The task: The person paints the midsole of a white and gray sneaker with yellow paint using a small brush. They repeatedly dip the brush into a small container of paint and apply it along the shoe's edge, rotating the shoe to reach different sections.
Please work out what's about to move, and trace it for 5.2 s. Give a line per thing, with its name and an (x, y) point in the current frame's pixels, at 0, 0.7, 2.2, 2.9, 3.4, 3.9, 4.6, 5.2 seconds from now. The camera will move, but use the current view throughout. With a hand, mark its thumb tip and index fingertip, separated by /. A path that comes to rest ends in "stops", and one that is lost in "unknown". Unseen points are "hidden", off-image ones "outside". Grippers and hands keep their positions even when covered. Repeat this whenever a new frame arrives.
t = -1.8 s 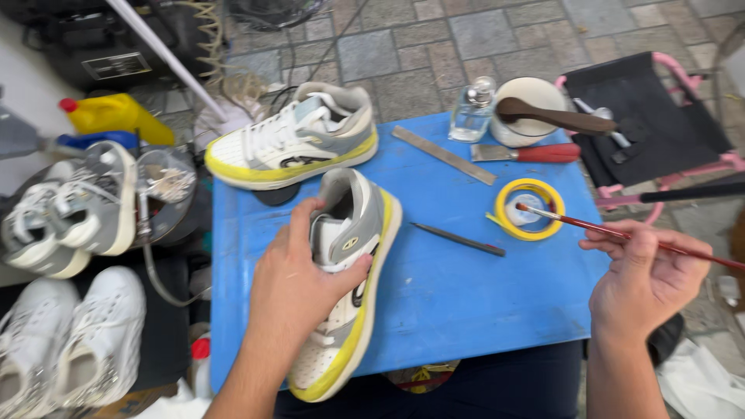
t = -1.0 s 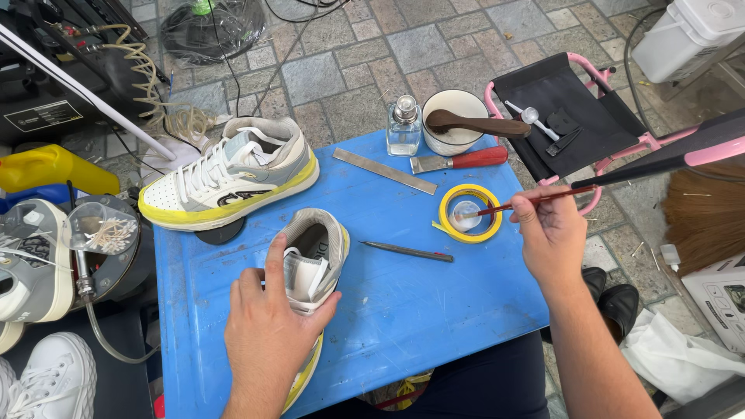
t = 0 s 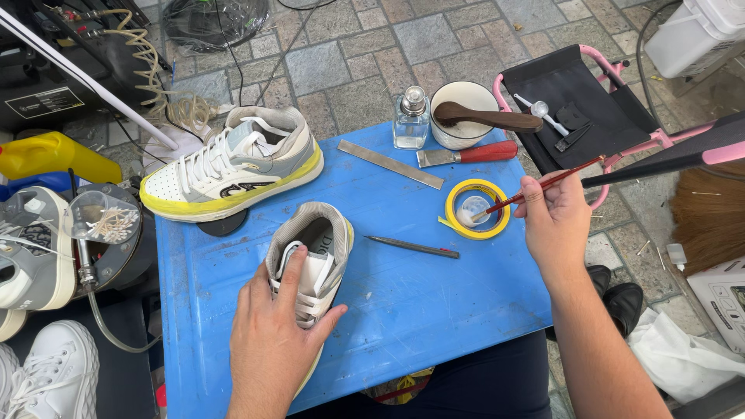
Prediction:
white and gray sneaker with yellow edge: (309, 293) (299, 301) (300, 290) (300, 286) (299, 286) (285, 293) (292, 292) (298, 293)
red-handled paintbrush: (538, 187) (548, 197) (416, 264) (424, 252) (425, 244) (560, 225) (539, 206) (543, 204)
left hand: (345, 312)/(301, 241) (321, 305)/(273, 238) (287, 271)/(263, 233) (284, 269)/(261, 232) (283, 268)/(260, 231) (287, 288)/(237, 241) (317, 306)/(274, 243) (328, 314)/(287, 248)
right hand: (528, 179)/(535, 186) (567, 180)/(562, 182) (435, 261)/(434, 255) (443, 247)/(441, 243) (442, 239)/(441, 235) (587, 217)/(595, 223) (529, 199)/(537, 201) (534, 193)/(541, 194)

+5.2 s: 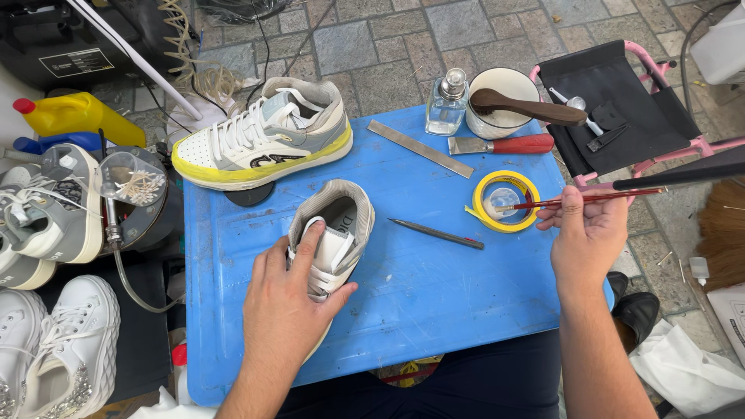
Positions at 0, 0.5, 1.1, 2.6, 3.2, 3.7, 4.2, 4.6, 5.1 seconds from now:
white and gray sneaker with yellow edge: (326, 268) (325, 266) (351, 254) (349, 251) (348, 250) (348, 248) (321, 262) (310, 263) (288, 276)
red-handled paintbrush: (580, 199) (583, 212) (454, 260) (450, 251) (460, 249) (478, 259) (604, 215) (581, 205) (575, 192)
left hand: (353, 291)/(318, 223) (346, 276)/(265, 209) (327, 242)/(314, 222) (326, 238)/(313, 220) (325, 237)/(312, 220) (325, 238)/(298, 214) (343, 278)/(279, 213) (337, 291)/(293, 206) (412, 308)/(356, 253)
right hand: (572, 187)/(578, 189) (607, 202)/(601, 207) (473, 256)/(472, 252) (465, 248)/(467, 241) (478, 244)/(478, 239) (498, 256)/(497, 252) (595, 208)/(608, 212) (571, 198)/(580, 197) (556, 190)/(568, 184)

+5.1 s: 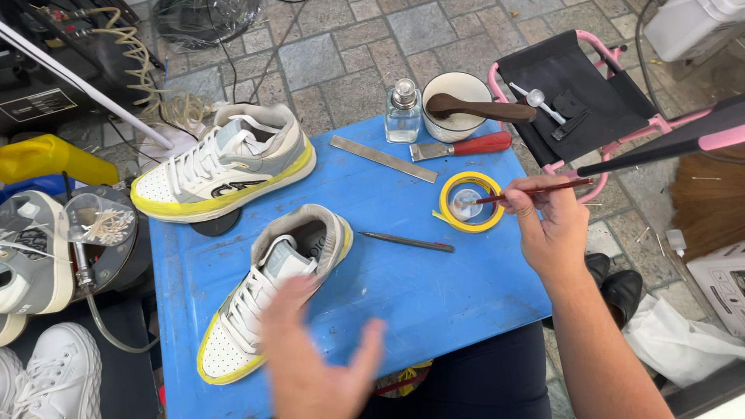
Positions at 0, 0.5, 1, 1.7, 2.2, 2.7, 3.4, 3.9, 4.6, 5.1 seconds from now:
red-handled paintbrush: (527, 192) (571, 193) (608, 106) (561, 71) (702, 86) (604, 208) (574, 201) (583, 203) (581, 194) (584, 195)
small squeeze bottle with black label: (534, 101) (534, 101) (534, 101) (537, 92) (581, 107) (519, 222) (524, 205) (518, 203) (507, 207) (511, 207)
left hand: (374, 325)/(310, 276) (456, 245)/(435, 206) (451, 278)/(451, 267) (443, 262)/(442, 253) (433, 277)/(431, 262) (470, 243)/(462, 213) (482, 247)/(473, 226) (474, 234)/(459, 235) (458, 243)/(451, 237) (456, 244)/(451, 237)
right hand: (510, 192)/(520, 185) (598, 184)/(593, 185) (613, 107)/(615, 103) (528, 97)/(541, 82) (591, 128)/(630, 140) (551, 233)/(585, 239) (530, 214)/(563, 212) (522, 212)/(562, 213) (499, 214)/(547, 213) (502, 214)/(550, 214)

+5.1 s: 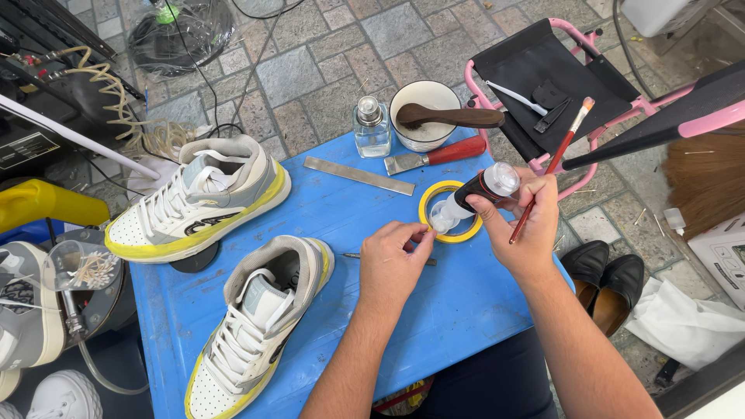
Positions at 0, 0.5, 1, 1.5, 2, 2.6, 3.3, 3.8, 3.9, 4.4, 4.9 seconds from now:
white and gray sneaker with yellow edge: (258, 324) (258, 324) (258, 324) (258, 324) (258, 324) (258, 324) (257, 310) (257, 313) (257, 313) (273, 295) (287, 292)
red-handled paintbrush: (549, 172) (553, 184) (542, 188) (621, 161) (583, 106) (632, 205) (493, 213) (522, 200) (533, 204) (410, 291) (393, 305)
small squeeze bottle with black label: (478, 192) (485, 192) (487, 197) (550, 160) (539, 117) (508, 94) stops
left hand: (432, 235)/(427, 228) (434, 230)/(426, 222) (432, 229)/(428, 218) (436, 228)/(431, 219) (438, 260)/(434, 248) (304, 359)/(291, 337) (282, 341)/(201, 279) (281, 333)/(226, 271) (279, 326)/(222, 271) (243, 293)/(222, 250) (231, 269)/(253, 263)
right hand: (473, 200)/(519, 195) (486, 201)/(530, 198) (492, 203)/(530, 200) (542, 171)/(599, 169) (523, 129)/(559, 104) (664, 228)/(644, 212) (489, 215)/(493, 209) (540, 185)/(534, 193) (561, 189)/(550, 203) (450, 280)/(431, 284) (428, 295)/(412, 296)

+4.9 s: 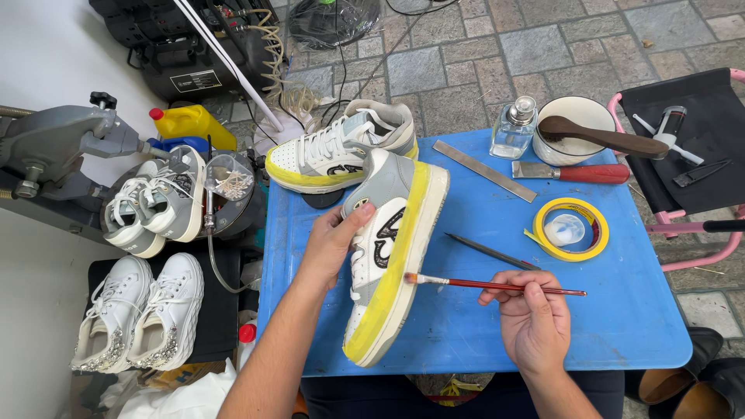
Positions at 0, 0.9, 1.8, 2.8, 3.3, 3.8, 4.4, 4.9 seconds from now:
white and gray sneaker with yellow edge: (389, 250) (379, 259) (389, 258) (405, 253) (405, 253) (405, 251) (389, 253) (391, 269)
red-handled paintbrush: (495, 285) (650, 246) (653, 237) (517, 275) (522, 258) (514, 281) (636, 265) (609, 231)
left hand: (366, 210)/(374, 214) (360, 213)/(372, 213) (367, 213)/(379, 220) (374, 210)/(387, 218) (374, 210)/(388, 219) (373, 207)/(387, 217) (382, 222)/(367, 209) (418, 257)/(369, 220)
right hand: (533, 286)/(516, 282) (670, 245)/(660, 245) (703, 228)/(683, 233) (558, 275)/(541, 274) (559, 259)/(547, 256) (555, 276)/(539, 275) (685, 269)/(661, 276) (607, 225)/(615, 229)

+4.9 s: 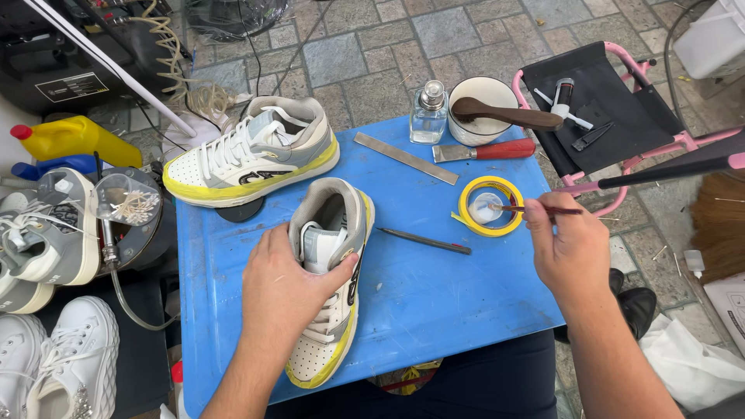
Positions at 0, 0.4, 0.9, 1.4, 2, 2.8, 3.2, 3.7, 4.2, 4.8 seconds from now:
white and gray sneaker with yellow edge: (329, 275) (330, 276) (331, 274) (336, 270) (368, 243) (370, 239) (370, 239) (368, 236) (365, 234) (357, 242)
red-handled paintbrush: (533, 209) (553, 203) (558, 200) (570, 233) (491, 284) (495, 290) (498, 292) (496, 298) (499, 301) (576, 220)
left hand: (354, 260)/(298, 226) (361, 256)/(297, 233) (372, 269)/(281, 219) (349, 254)/(294, 232) (351, 212)/(338, 200) (355, 208)/(340, 202) (357, 208)/(351, 198) (353, 204)/(341, 199) (352, 204)/(341, 196) (355, 217)/(320, 202)
right hand: (531, 204)/(538, 207) (555, 189)/(551, 196) (568, 184)/(561, 194) (618, 225)/(593, 239) (534, 277)/(516, 276) (535, 278)/(518, 278) (537, 288)/(521, 283) (531, 293)/(516, 288) (537, 294)/(521, 293) (587, 208)/(582, 217)

